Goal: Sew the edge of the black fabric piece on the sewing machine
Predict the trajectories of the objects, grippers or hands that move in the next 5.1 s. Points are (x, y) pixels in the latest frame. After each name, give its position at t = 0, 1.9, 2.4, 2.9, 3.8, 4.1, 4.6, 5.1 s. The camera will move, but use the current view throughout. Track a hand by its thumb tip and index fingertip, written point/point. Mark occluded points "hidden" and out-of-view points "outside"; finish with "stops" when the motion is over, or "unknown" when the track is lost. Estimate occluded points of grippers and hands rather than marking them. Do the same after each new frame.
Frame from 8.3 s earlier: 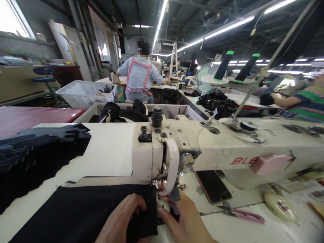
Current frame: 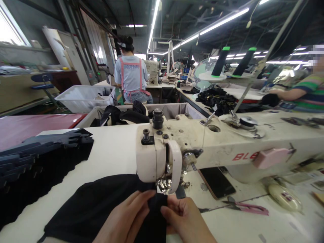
black fabric piece with beige trim: (101, 206) (102, 204) (99, 208) (95, 212) (95, 196) stops
left hand: (145, 208)/(156, 200) (159, 176)/(157, 182) unknown
right hand: (157, 211)/(156, 212) (163, 207)/(156, 197) unknown

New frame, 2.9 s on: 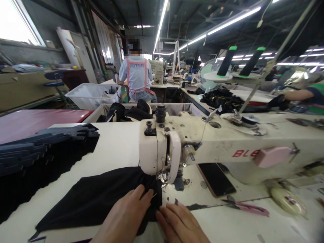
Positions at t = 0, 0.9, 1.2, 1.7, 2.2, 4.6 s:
black fabric piece with beige trim: (99, 198) (99, 184) (99, 184) (100, 185) (101, 183) (101, 176)
left hand: (136, 209)/(154, 196) (153, 189)/(161, 188) (151, 190)/(158, 194) (154, 189)/(159, 194) (154, 188)/(158, 193) (153, 175)/(157, 174)
right hand: (166, 225)/(159, 215) (170, 214)/(160, 192) (171, 209)/(161, 193) (168, 202)/(161, 191) (171, 200)/(162, 193) (176, 204)/(160, 187)

